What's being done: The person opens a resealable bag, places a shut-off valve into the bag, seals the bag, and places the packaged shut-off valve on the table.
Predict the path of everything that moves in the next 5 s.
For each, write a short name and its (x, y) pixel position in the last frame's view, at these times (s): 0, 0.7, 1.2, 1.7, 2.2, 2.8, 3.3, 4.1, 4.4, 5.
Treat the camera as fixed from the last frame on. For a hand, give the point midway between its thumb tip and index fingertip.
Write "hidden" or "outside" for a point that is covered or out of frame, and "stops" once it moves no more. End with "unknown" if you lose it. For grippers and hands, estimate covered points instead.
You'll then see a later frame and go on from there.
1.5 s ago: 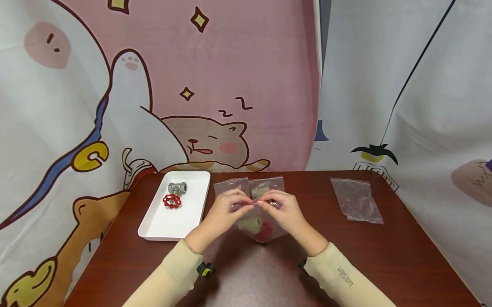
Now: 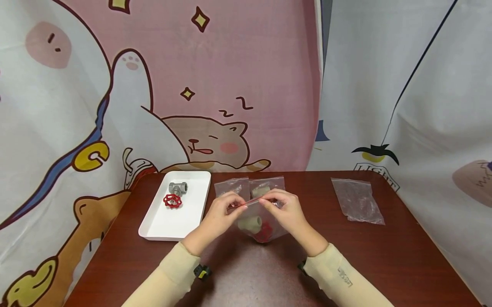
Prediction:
left hand: (252, 208) (249, 209) (248, 210) (248, 210) (245, 211) (243, 213) (238, 214) (242, 212) (239, 211) (186, 199)
right hand: (265, 202) (268, 201) (269, 201) (270, 200) (271, 199) (274, 199) (276, 197) (273, 208) stops

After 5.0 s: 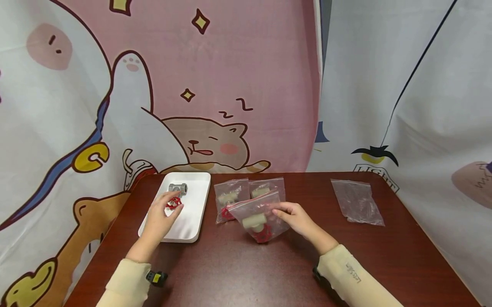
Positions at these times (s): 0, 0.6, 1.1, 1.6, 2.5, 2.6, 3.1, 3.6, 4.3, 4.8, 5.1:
clear zip bag containing a red-handled valve: (259, 217) (260, 217) (275, 209) (296, 194) (306, 193) stops
left hand: (186, 200) (147, 219) stops
right hand: (276, 211) (277, 209) (292, 200) (315, 187) (322, 188) (322, 188) (320, 187) (320, 188) (331, 187) (352, 186) (371, 190)

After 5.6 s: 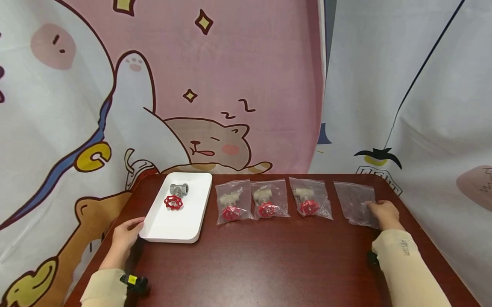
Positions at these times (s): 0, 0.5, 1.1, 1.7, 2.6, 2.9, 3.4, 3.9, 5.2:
clear resealable plastic bag: (357, 204) (357, 206) (357, 202) (355, 188) (314, 186) (304, 193) (288, 199) (276, 205) (265, 218)
right hand: (382, 204) (381, 206) (377, 196) (374, 183) (342, 183) (329, 190) (317, 195) (300, 201) (279, 206)

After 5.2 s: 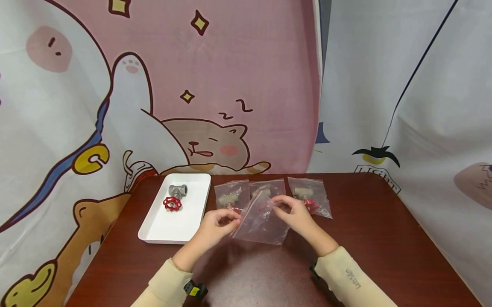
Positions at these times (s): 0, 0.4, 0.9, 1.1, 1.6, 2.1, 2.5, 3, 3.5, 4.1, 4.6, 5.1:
clear resealable plastic bag: (263, 218) (263, 220) (261, 222) (261, 223) (257, 213) (258, 215) (259, 215) (257, 217) (256, 222) (253, 218) (252, 219) (253, 214)
left hand: (246, 221) (248, 222) (252, 224) (249, 222) (244, 214) (240, 213) (235, 212) (244, 211) (249, 218) (250, 219) (247, 216) (225, 204)
right hand: (278, 205) (273, 206) (261, 213) (265, 215) (270, 209) (277, 207) (276, 209) (271, 211) (268, 216) (265, 220) (266, 215) (275, 212)

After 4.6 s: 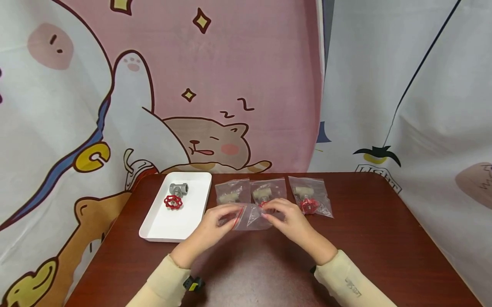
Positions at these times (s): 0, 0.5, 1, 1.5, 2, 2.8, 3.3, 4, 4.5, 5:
metal shut-off valve with red handwheel: (176, 195) (176, 195) (176, 195) (178, 195) (177, 198) (177, 202) (176, 202) (174, 194) (174, 183) (178, 178)
left hand: (248, 215) (226, 203) (186, 183) (178, 190) (172, 199) (177, 203) (178, 202) (179, 192) (176, 180) (180, 176)
right hand: (267, 214) (276, 211) (280, 211) stops

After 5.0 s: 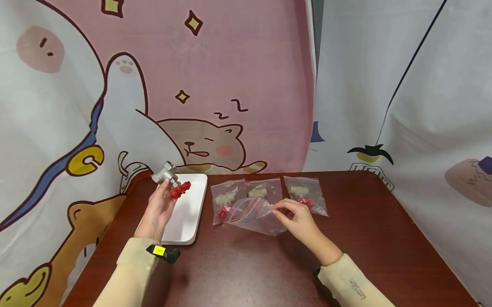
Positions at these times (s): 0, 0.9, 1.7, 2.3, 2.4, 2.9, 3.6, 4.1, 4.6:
metal shut-off valve with red handwheel: (171, 180) (186, 182) (205, 191) (221, 198) (222, 199) (225, 199) (231, 206) (237, 212) (240, 213)
left hand: (175, 177) (191, 181) (212, 192) (228, 200) (230, 201) (230, 200) (235, 205) (241, 209) (242, 209)
right hand: (278, 212) (277, 210) (272, 207) (272, 204) (271, 204) (270, 205) (261, 203) stops

